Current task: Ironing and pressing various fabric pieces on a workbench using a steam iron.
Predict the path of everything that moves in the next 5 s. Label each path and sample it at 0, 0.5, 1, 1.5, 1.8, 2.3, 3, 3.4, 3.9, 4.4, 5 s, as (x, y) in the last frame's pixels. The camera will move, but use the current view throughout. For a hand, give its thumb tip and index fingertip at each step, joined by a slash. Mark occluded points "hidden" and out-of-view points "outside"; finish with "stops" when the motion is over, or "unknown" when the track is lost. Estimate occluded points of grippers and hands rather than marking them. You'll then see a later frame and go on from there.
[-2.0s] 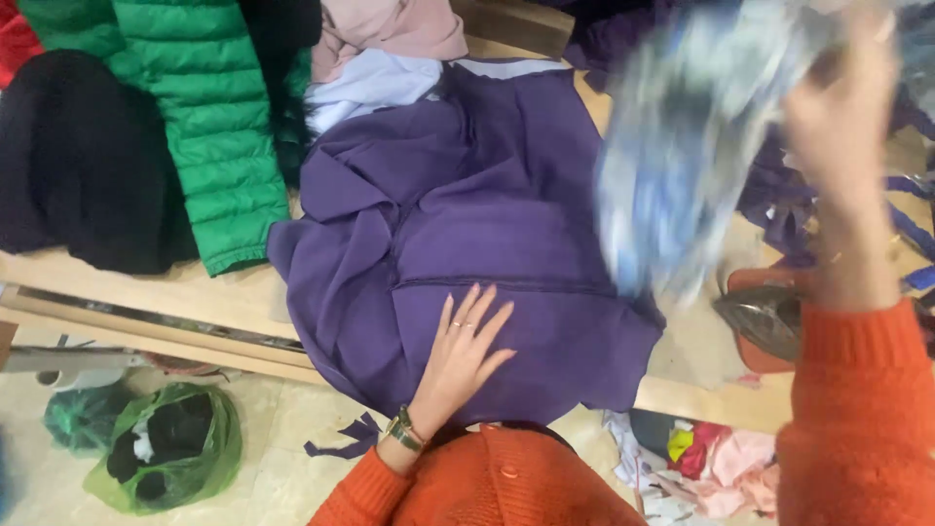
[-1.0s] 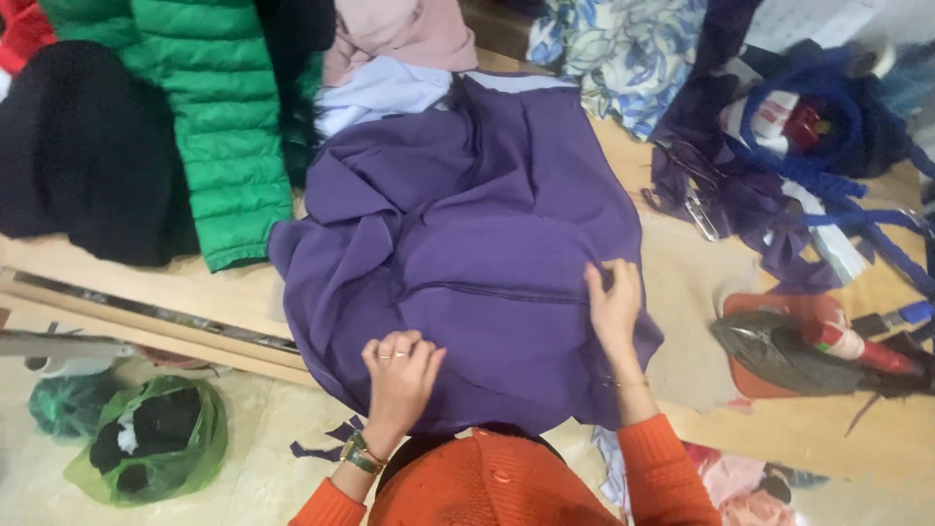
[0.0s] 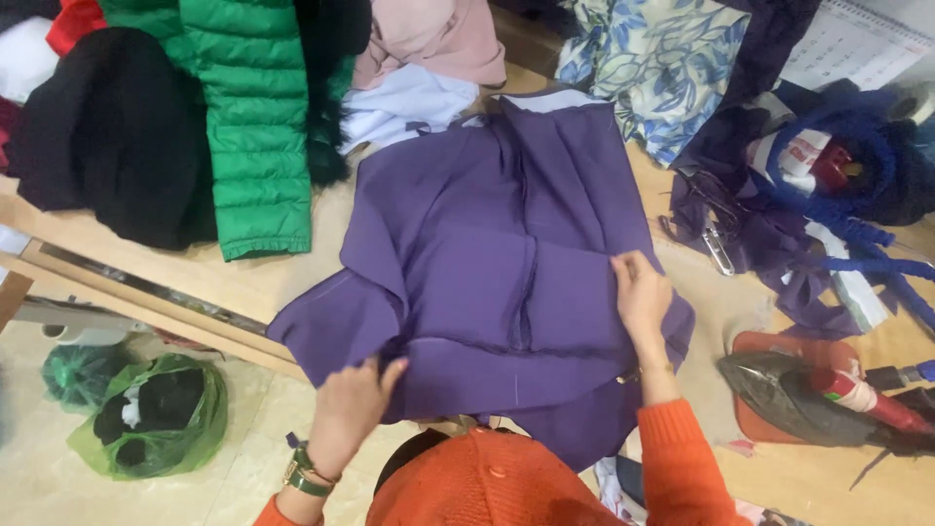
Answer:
purple garment: (489, 285) (497, 266) (505, 271) (504, 267) (500, 282) (503, 287) (501, 287) (509, 276) (514, 280) (512, 271) (514, 267)
left hand: (406, 365)/(375, 379) (426, 264)/(420, 264) (424, 196)/(421, 203) (482, 287)/(474, 269) (474, 387)/(452, 336) (484, 380)/(458, 336) (486, 358)/(463, 311) (549, 355)/(531, 296) (546, 351)/(525, 298) (548, 345)/(531, 300) (555, 334)/(542, 298)
right hand: (616, 259)/(617, 267) (639, 242)/(648, 232) (600, 402)/(600, 378) (638, 327)/(636, 312) (612, 279)/(616, 289) (590, 264)/(586, 254) (541, 237)/(535, 224) (605, 340)/(614, 301) (588, 310)/(588, 294) (543, 296)/(540, 286) (555, 293)/(544, 280)

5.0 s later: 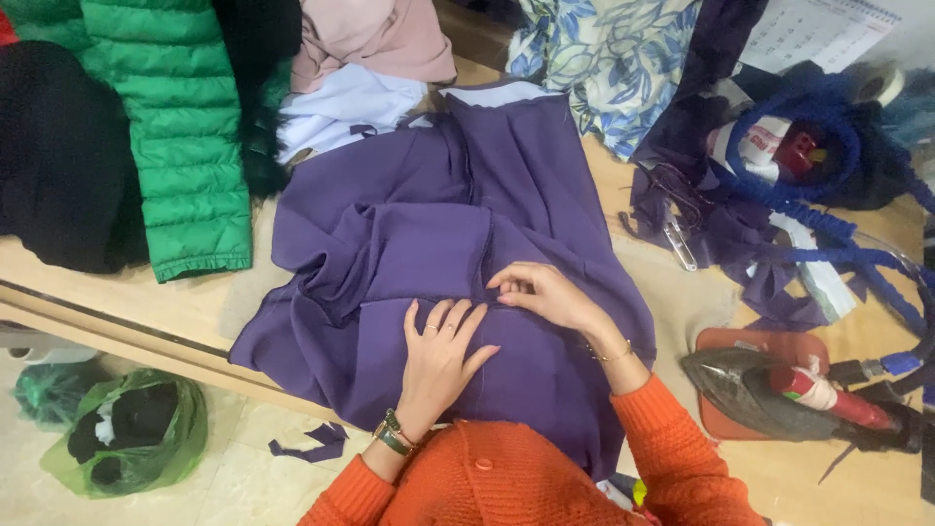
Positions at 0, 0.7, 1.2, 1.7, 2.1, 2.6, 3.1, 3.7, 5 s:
blue floral cloth: (611, 64) (611, 64) (591, 42) (902, 269) (732, 388) (510, 347) (508, 346) (515, 371) (458, 392)
left hand: (498, 345)/(483, 308) (532, 360)/(520, 313) (540, 383)/(536, 327) (544, 367)/(537, 314) (542, 373)/(529, 324) (508, 429)/(496, 406) (511, 461)/(525, 420) (420, 351)/(418, 348) (455, 354)/(442, 315)
right hand: (499, 301)/(488, 288) (604, 299)/(603, 280) (625, 127)/(640, 135) outside (598, 306)/(612, 281) (547, 315)/(539, 299) (589, 303)/(590, 304) (600, 334)/(609, 332) (452, 292)/(439, 290)

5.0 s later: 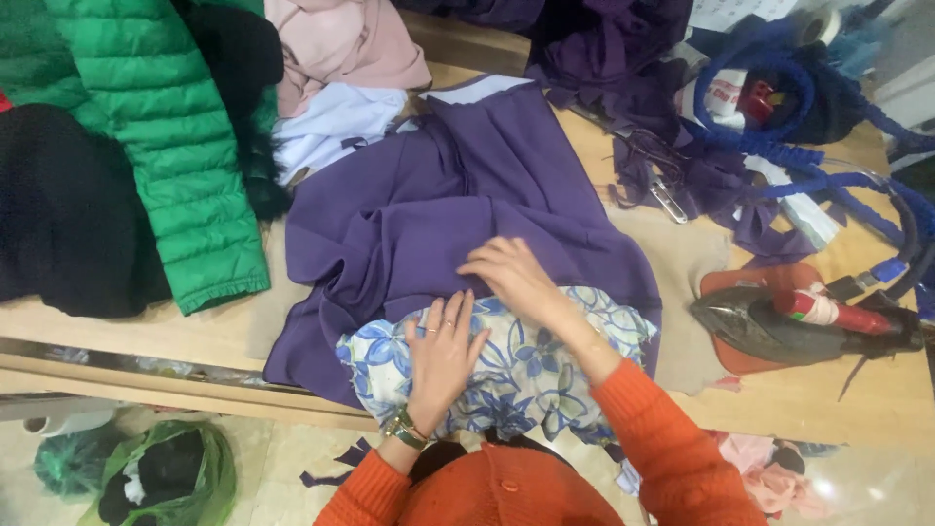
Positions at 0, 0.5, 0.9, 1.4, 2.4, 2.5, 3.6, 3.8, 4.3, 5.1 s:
blue floral cloth: (500, 362) (496, 362) (496, 362) (499, 361) (497, 358) (496, 359) (506, 341) (505, 342) stops
left hand: (490, 329)/(471, 294) (495, 331)/(455, 290) (493, 332)/(443, 291) (502, 315)/(476, 286) (519, 318)/(505, 290) (521, 320)/(505, 290) (487, 286)/(487, 275) (522, 310)/(515, 287) (527, 319)/(503, 280) (528, 316)/(508, 277)
right hand: (477, 270)/(464, 271) (428, 255)/(413, 243) (401, 254)/(407, 246) (540, 271)/(536, 266) (581, 305)/(584, 289) (584, 308)/(587, 296) (527, 313)/(523, 283) (527, 313)/(523, 281) (536, 317)/(536, 275) (780, 330)/(830, 279)

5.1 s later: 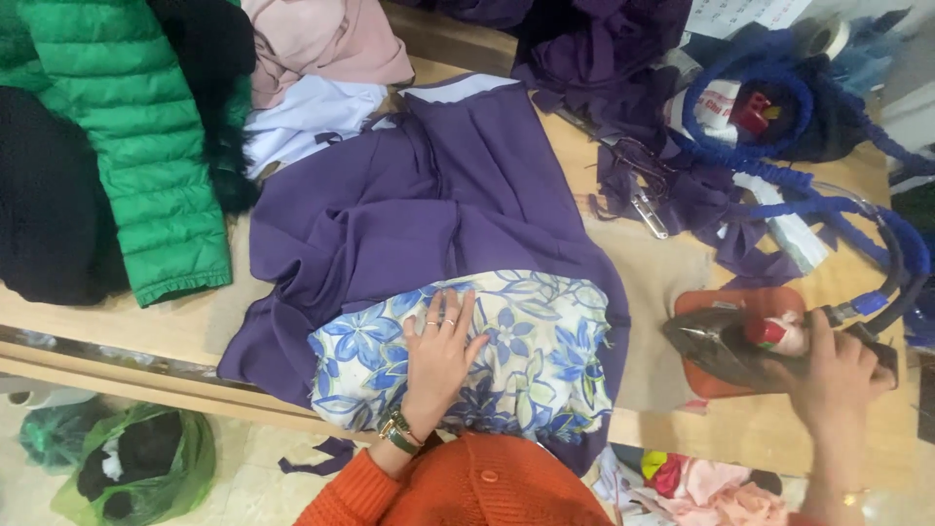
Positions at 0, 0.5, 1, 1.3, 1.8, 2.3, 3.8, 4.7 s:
blue floral cloth: (465, 355) (465, 355) (465, 355) (461, 368) (477, 378) (494, 366) stops
steam iron with red handle: (767, 348) (746, 360) (569, 323) (535, 323) (539, 328) (530, 325) (478, 324) (635, 332)
left hand: (488, 332)/(469, 291) (488, 336)/(469, 291) (482, 338)/(462, 298) (414, 321)/(404, 297) (449, 386)/(444, 368) (421, 340)/(403, 299) (405, 372)/(381, 342) (488, 342)/(468, 297)
right hand: (751, 361)/(806, 313) (741, 358)/(762, 295) (548, 321)/(568, 290) (508, 320)/(531, 288) (511, 317)/(539, 290) (502, 321)/(528, 288) (444, 324)/(478, 290) (618, 299)/(631, 291)

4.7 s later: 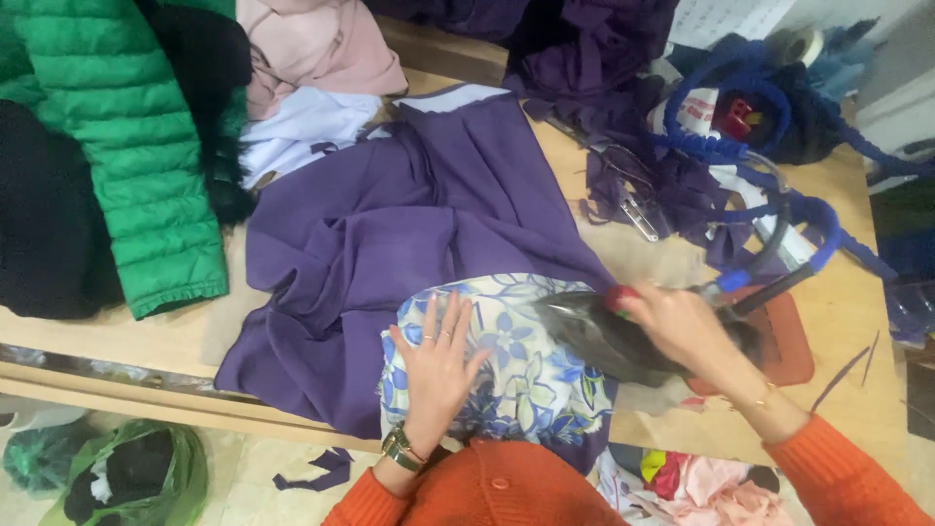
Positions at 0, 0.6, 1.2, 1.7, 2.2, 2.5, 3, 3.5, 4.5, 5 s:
purple garment: (424, 260) (424, 260) (424, 260) (424, 260) (407, 297) (441, 285) (436, 288) (441, 282) (437, 283) (448, 280)
blue floral cloth: (497, 358) (497, 358) (526, 353) outside stops
steam iron with red handle: (636, 333) (761, 351) stops
left hand: (491, 347)/(470, 303) (422, 311)/(417, 308) (478, 424)/(476, 396) (432, 393)/(436, 375) (448, 375)/(453, 378) (508, 399)/(514, 381) (381, 317)/(353, 281) (384, 362)/(326, 291) (382, 347)/(379, 324) (352, 221)/(342, 225)
right hand: (617, 302)/(629, 294) (764, 315)/(770, 310) (536, 258)/(516, 269) (525, 260)/(540, 283) (557, 249)/(553, 263) (628, 242)/(635, 233) (475, 300)/(476, 259) (496, 388)/(502, 365) (526, 303)/(525, 298) (516, 268)/(520, 272)

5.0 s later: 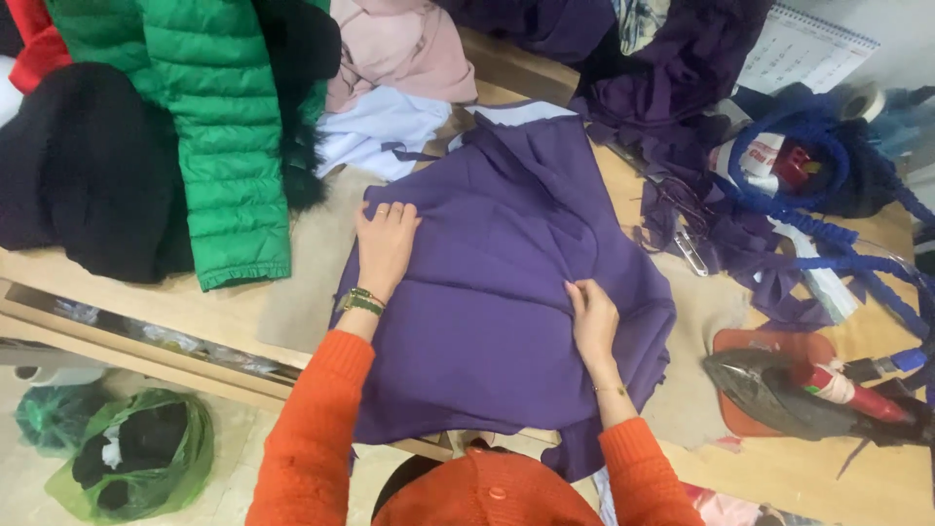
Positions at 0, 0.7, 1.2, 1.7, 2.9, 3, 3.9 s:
purple garment: (500, 285) (492, 292) (492, 291) (488, 294) (480, 291) stops
blue floral cloth: (643, 23) (643, 23) (643, 23) (643, 23) (643, 23) (643, 23) (660, 82)
left hand: (419, 216)/(409, 219) (531, 372)/(526, 324) (513, 349)/(492, 304) (526, 333)/(513, 295) (546, 333)/(541, 304) (544, 338)/(539, 307) (545, 322)/(541, 293)
right hand: (569, 281)/(572, 285) (489, 277)/(463, 268) (487, 257)/(471, 239) (563, 331)/(560, 305) (612, 147)/(616, 127) (605, 115)/(614, 89) (720, 102)/(717, 99)

